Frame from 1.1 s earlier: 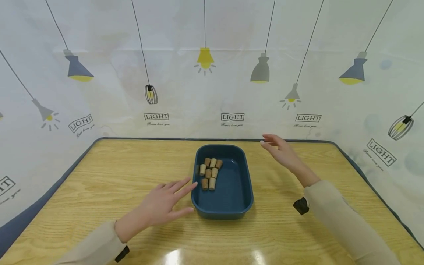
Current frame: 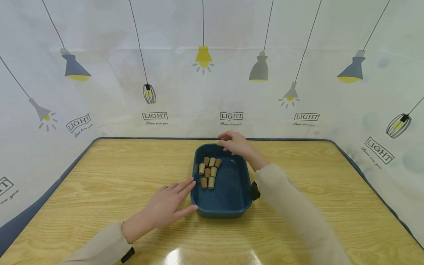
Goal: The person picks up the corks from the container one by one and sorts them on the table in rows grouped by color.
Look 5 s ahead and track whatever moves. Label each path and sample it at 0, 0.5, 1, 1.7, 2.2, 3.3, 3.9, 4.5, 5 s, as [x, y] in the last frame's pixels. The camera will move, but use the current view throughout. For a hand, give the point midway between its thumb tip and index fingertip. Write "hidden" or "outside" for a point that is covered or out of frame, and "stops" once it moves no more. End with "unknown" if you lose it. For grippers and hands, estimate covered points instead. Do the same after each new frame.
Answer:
dark brown cork: [218, 163] [218, 163] [218, 163] [218, 163] [218, 163] [218, 159] [224, 152] [234, 155] [249, 158]
right hand: [217, 139] [215, 150] [217, 156] [218, 161] [218, 161] [218, 156] [223, 152] [233, 152] [247, 154]

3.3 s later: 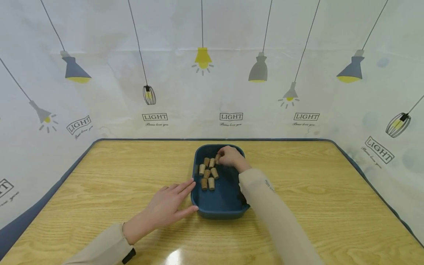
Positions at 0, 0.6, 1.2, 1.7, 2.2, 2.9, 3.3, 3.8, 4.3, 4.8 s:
dark brown cork: [218, 159] [224, 153] [234, 155] [249, 158] [258, 164] [261, 166] stops
right hand: [218, 156] [223, 153] [233, 153] [247, 155] [256, 160] [260, 162] [260, 161] [261, 160] [262, 158] [256, 153]

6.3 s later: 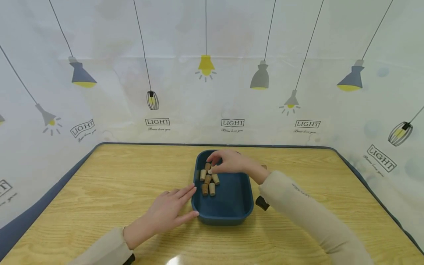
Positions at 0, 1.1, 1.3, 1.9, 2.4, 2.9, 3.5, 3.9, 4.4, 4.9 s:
dark brown cork: [205, 189] [205, 189] [205, 189] [206, 189] [205, 187] [205, 178] [214, 168] [228, 170] [252, 169] [271, 171]
right hand: [209, 165] [204, 181] [204, 184] [206, 187] [205, 186] [205, 177] [213, 168] [227, 169] [249, 168] [266, 169]

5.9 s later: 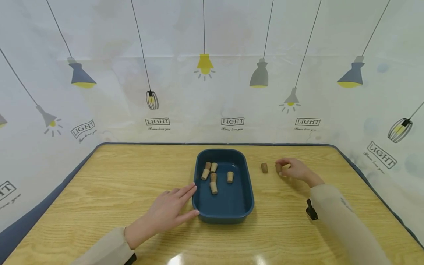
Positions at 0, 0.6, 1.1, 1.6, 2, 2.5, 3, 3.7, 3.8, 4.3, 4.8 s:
right hand: [276, 165] [273, 165] [272, 165] [273, 163] [262, 160] [250, 160] [242, 157] [230, 148] [228, 148] [219, 148] [211, 152]

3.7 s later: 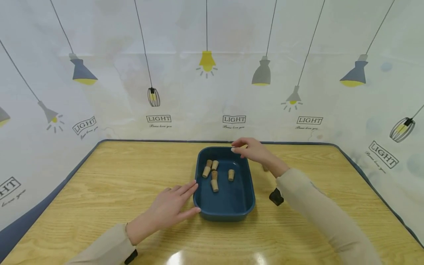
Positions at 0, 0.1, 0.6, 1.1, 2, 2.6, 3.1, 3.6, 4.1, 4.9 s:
dark brown cork: [209, 163] [209, 163] [209, 163] [209, 163] [209, 163] [209, 163] [210, 163] [209, 163] [209, 163] [220, 150]
right hand: [231, 147] [229, 146] [221, 146] [212, 150] [210, 156] [210, 159] [210, 159] [209, 162] [209, 161] [219, 149]

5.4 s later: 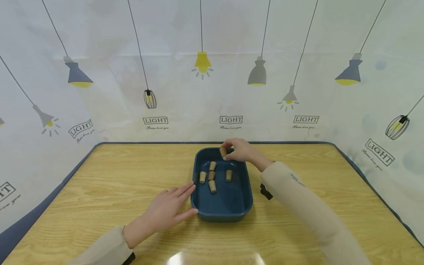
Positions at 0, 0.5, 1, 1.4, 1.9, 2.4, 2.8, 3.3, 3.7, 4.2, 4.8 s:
dark brown cork: [223, 152] [243, 153] [268, 156] [282, 159] [289, 163] [288, 164] [285, 164] [286, 164] [285, 166] [285, 166] hidden
right hand: [223, 152] [242, 152] [265, 155] [279, 158] [286, 161] [284, 162] [283, 162] [283, 162] [282, 158] [263, 150] [240, 157]

